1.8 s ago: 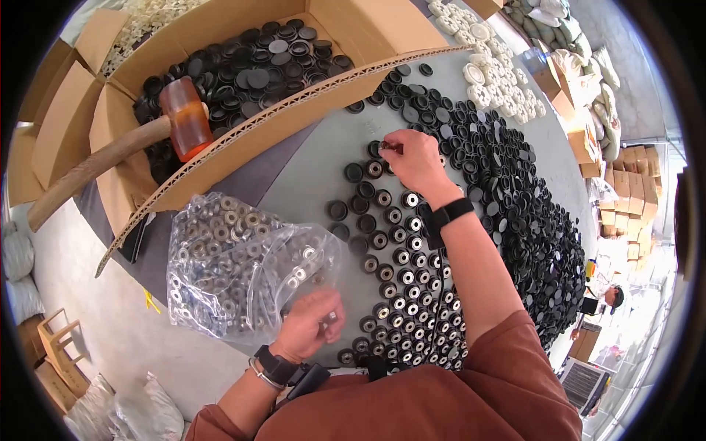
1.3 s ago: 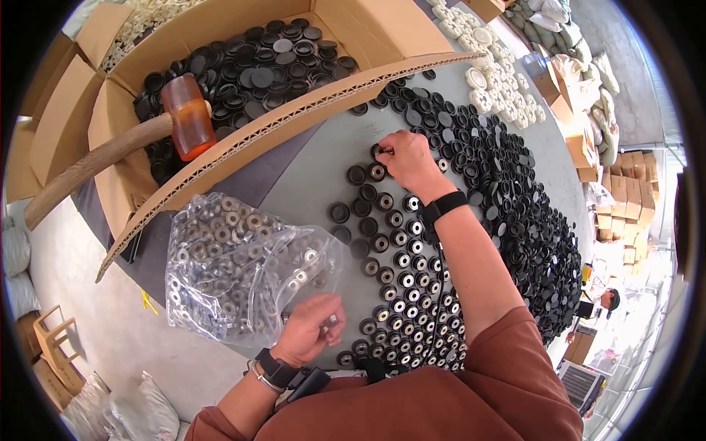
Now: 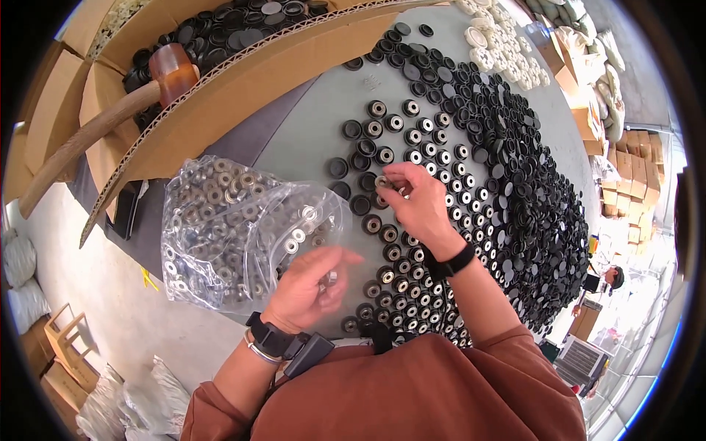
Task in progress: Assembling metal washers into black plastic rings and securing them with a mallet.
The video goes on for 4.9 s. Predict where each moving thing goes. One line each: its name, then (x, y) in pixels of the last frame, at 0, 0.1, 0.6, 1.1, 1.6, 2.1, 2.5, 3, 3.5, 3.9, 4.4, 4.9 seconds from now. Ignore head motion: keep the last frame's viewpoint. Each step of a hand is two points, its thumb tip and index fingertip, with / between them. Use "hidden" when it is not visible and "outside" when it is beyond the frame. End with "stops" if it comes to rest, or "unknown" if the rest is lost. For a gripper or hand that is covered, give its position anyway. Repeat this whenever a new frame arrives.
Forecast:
metal washer: (383, 182) (372, 182) stops
metal washer: hidden hidden hidden hidden hidden hidden (355, 240) (371, 193) (384, 157) (382, 155) (384, 158) (385, 161)
left hand: (331, 248)/(357, 259) (332, 248)/(358, 260) (329, 246)/(354, 260) (331, 246)/(353, 259) (328, 246)/(352, 264) (332, 232)/(357, 237) (335, 230)/(355, 237) (346, 235)/(360, 236) (343, 242)/(357, 240) (343, 244)/(357, 242) (345, 242)/(359, 241) (342, 235)/(357, 228)
right hand: (380, 195)/(384, 175) (376, 193)/(379, 172) (374, 207)/(377, 185) (368, 210)/(372, 182) (394, 163)/(393, 147) (383, 175)/(386, 166) (365, 250)/(362, 237) (375, 234)/(381, 227) (385, 166)/(392, 161) (388, 163)/(392, 157) (387, 164)/(394, 163) (363, 266)/(359, 252)

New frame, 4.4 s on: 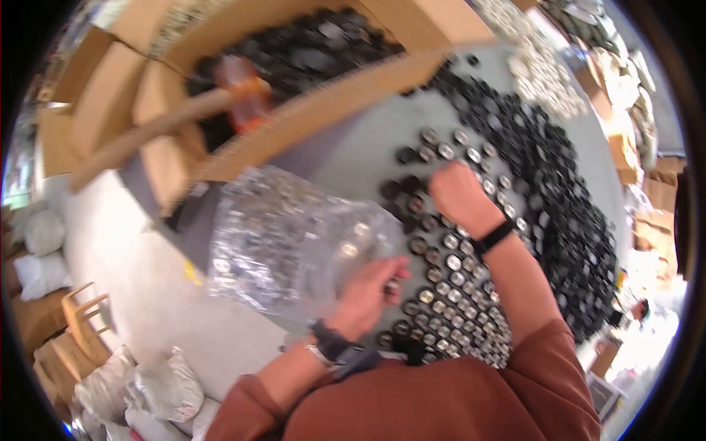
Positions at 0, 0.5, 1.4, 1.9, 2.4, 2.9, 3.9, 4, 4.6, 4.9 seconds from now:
metal washer: hidden hidden hidden hidden hidden hidden (373, 270) (373, 270) (393, 214) (397, 215)
left hand: (394, 261)/(406, 261) (391, 255)/(404, 250) (356, 269)/(359, 254) (352, 263)/(355, 247) (352, 262)/(356, 247) (372, 251)/(383, 255) (368, 271)/(376, 251) (368, 271)/(376, 252) (348, 269)/(351, 250) (353, 256)/(364, 247)
right hand: (437, 193)/(443, 193) (408, 285)/(406, 272) (433, 266)/(431, 248) (416, 234)/(419, 221) (406, 230)/(408, 219) (410, 252)/(413, 238) (381, 280)/(383, 273) (379, 280)/(381, 272) (394, 219)/(401, 204) (402, 230)/(407, 217)

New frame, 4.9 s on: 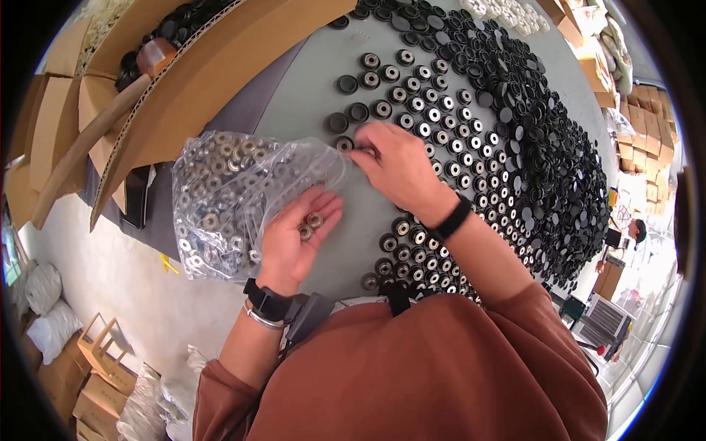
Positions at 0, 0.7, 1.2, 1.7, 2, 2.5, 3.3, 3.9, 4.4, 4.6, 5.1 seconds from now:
metal washer: (314, 220) (351, 121) (342, 120) (339, 123) (339, 123) (339, 123) (339, 123) (339, 123) (339, 123) hidden hidden
metal washer: (304, 232) (317, 239) (323, 238) (354, 153) (372, 108) (359, 111) (362, 116) (362, 116) hidden hidden hidden
metal washer: hidden hidden hidden hidden hidden hidden (333, 181) (349, 83) (374, 61) stops
left hand: (309, 201)/(321, 189) (313, 200)/(334, 200) (318, 196)/(343, 198) (311, 192)/(350, 189) (349, 212)/(380, 218) (351, 222)/(380, 226) (341, 233)/(365, 237) (344, 234)/(366, 238) (357, 239)/(373, 245) (371, 241)/(384, 246) (367, 225)/(365, 213)
right hand: (356, 160)/(357, 145) (353, 129)/(354, 118) (343, 131)/(348, 118) (344, 219)/(337, 203) (370, 117)/(367, 99) (365, 123)/(364, 108) (333, 193)/(344, 182) (351, 95)/(356, 83) (336, 111)/(346, 91) (334, 114)/(343, 83) (429, 246)/(426, 215)

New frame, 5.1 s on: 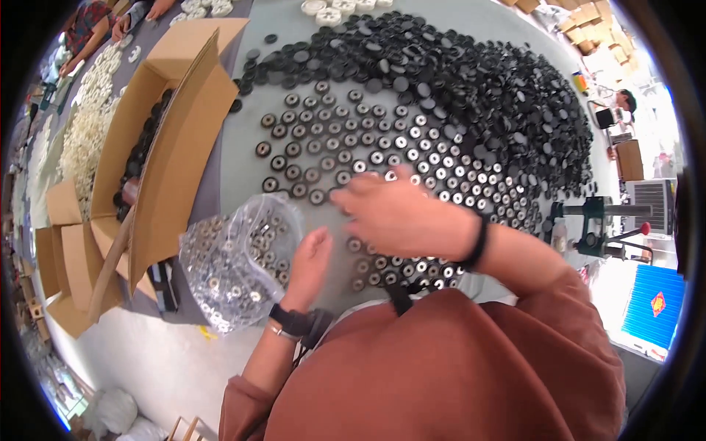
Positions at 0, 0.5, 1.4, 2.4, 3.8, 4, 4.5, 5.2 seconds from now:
clear plastic bag of metal washers: (240, 262) (226, 264) (219, 249) stops
left hand: (328, 240)/(327, 232) (287, 248)/(278, 218) (274, 170)/(242, 158) (339, 223)/(292, 188) (299, 112)/(302, 93) (316, 107)/(323, 87) (314, 151)/(330, 129) (370, 133)/(367, 112)
right hand: (362, 230)/(345, 208) (437, 282)/(441, 260) (351, 142)/(343, 113) (302, 189)/(285, 178) (350, 91)/(346, 87) (375, 97)/(362, 87) (349, 158)/(338, 132) (388, 138)/(394, 119)

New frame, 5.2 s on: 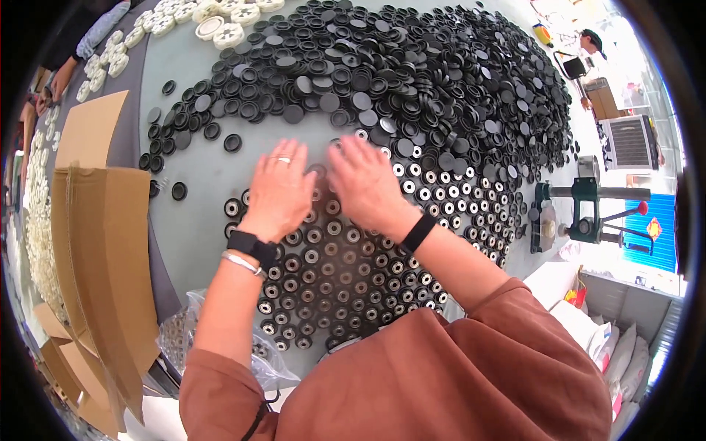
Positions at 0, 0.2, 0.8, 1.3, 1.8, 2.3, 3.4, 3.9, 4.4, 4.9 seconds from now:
black plastic ring with washer: hidden hidden hidden (448, 257) (448, 257) (448, 257) (448, 257) (446, 248) (462, 288) (453, 292)
left hand: (308, 175)/(299, 147) (327, 172)/(334, 142) (339, 193)/(358, 163) unknown
right hand: (332, 176)/(334, 149) (343, 168)/(347, 147) (365, 203)/(370, 173) (422, 147)/(446, 138) (400, 156)/(409, 135) (415, 150)/(409, 146) (476, 183)/(476, 175) (439, 258)/(439, 235) (468, 280)/(457, 279) (456, 284)/(453, 288)

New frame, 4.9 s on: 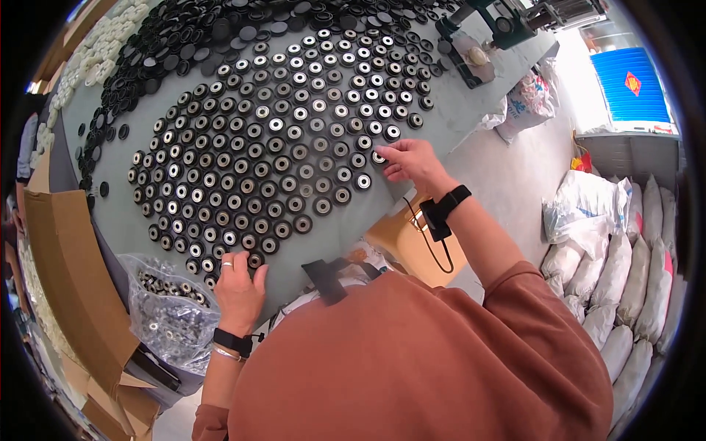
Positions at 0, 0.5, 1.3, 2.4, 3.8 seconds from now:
black plastic ring with washer: (378, 155) (383, 155) (407, 128) stops
left hand: (262, 269)/(247, 256) (267, 267)/(249, 256) (231, 284)/(212, 278) (357, 327)/(358, 327) (395, 310)/(395, 319)
right hand: (379, 147)/(384, 157) (380, 149)/(392, 147) (401, 140)/(409, 151) (427, 173)/(429, 169) (569, 206)/(570, 202)

